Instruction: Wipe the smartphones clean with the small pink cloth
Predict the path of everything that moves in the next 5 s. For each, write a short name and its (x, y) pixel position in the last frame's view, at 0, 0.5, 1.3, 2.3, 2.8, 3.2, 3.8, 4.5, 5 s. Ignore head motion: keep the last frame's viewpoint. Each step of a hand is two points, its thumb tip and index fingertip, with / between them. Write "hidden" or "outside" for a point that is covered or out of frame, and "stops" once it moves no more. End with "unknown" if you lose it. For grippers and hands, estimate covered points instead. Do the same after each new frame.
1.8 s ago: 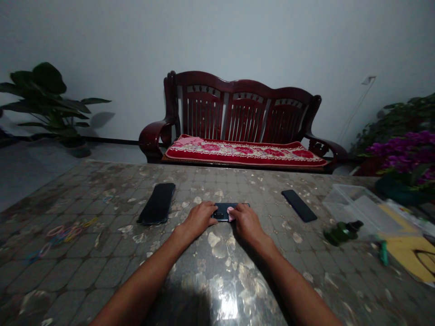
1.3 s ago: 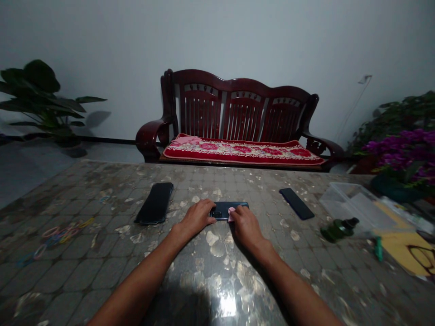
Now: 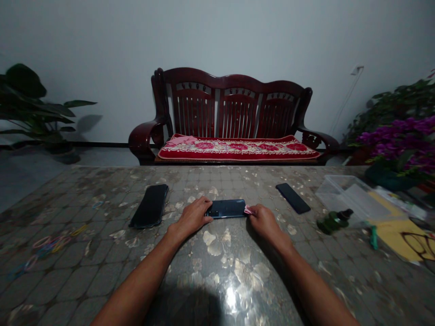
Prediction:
small pink cloth: (248, 210) (244, 198) (231, 202) (229, 203) (226, 202) (224, 207) (220, 211) (228, 209) (231, 207)
left hand: (210, 219)/(213, 208) (207, 220)/(212, 206) (210, 226)/(217, 213) (212, 227)/(217, 216) (214, 228)/(217, 217) (218, 230)/(219, 221) (217, 201)/(228, 196) (219, 200)/(229, 197) (210, 200)/(216, 197)
right hand: (252, 214)/(245, 213) (246, 201)/(239, 199) (233, 205)/(229, 205) (232, 206)/(228, 207) (229, 205)/(226, 207) (226, 205)/(225, 210) (225, 212)/(222, 214) (232, 211)/(228, 215) (237, 210)/(229, 210)

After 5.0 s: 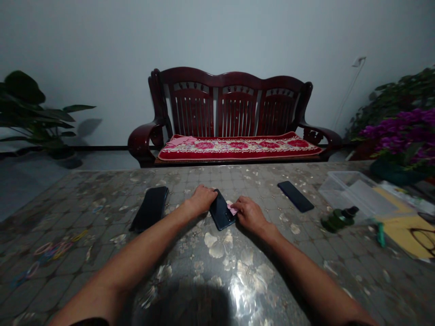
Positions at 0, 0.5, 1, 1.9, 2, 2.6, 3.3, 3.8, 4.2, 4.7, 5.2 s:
dark blue smartphone: (220, 210) (219, 210) (221, 201) (225, 200) (225, 200) (225, 193) (225, 192) (225, 189) (224, 189) (221, 194) (221, 196)
small pink cloth: (232, 207) (225, 221) (234, 199) (238, 195) (239, 195) (239, 189) (235, 190) (223, 195) (235, 187) (238, 184) (238, 184)
left hand: (211, 201)/(217, 198) (206, 203)/(222, 197) (204, 207)/(212, 196) (207, 208)/(218, 198) (208, 206)/(219, 197) (212, 198)/(216, 194) (216, 197)/(215, 195) (216, 198)/(215, 197) (216, 196)/(213, 198) (215, 196)/(212, 202) (211, 208)/(215, 201)
right hand: (239, 210)/(231, 210) (230, 225)/(227, 226) (236, 201)/(233, 202) (239, 197)/(234, 197) (239, 196)/(235, 196) (244, 192)/(235, 186) (241, 194)/(231, 186) (228, 199)/(219, 191) (239, 193)/(231, 184) (237, 185)/(232, 182) (240, 188)/(232, 182)

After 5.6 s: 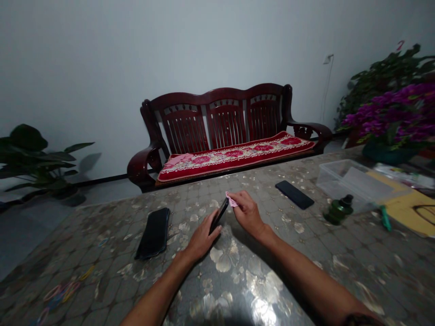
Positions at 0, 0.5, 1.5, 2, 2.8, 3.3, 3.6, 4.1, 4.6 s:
dark blue smartphone: (219, 216) (214, 223) (204, 198) (208, 202) (211, 204) (212, 204) (213, 204) (214, 203) (213, 200)
small pink cloth: (232, 201) (227, 207) (231, 199) (221, 205) (216, 211) (217, 211) (215, 214) (223, 210) (220, 215)
left hand: (221, 227)/(219, 210) (220, 235)/(217, 215) (200, 191)/(210, 184) (201, 194)/(212, 191) (206, 196)/(219, 193) (208, 197)/(220, 194) (209, 197)/(221, 194) (209, 196)/(220, 195) (210, 192)/(221, 190)
right hand: (236, 204)/(224, 195) (230, 206)/(220, 202) (234, 201)/(225, 196) (229, 207)/(214, 200) (225, 213)/(210, 207) (226, 213)/(212, 207) (226, 215)/(211, 210) (230, 212)/(217, 206) (227, 215)/(216, 211)

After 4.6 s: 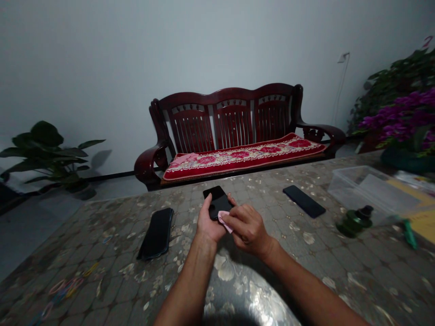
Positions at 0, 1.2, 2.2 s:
dark blue smartphone: (217, 203) (235, 218) (235, 222)
small pink cloth: (224, 220) (247, 200) (238, 216)
left hand: (215, 195)/(226, 193) (231, 210)/(246, 218) (228, 232)/(229, 227)
right hand: (232, 221)/(221, 217) (252, 201)/(243, 200) (240, 215)/(235, 218)

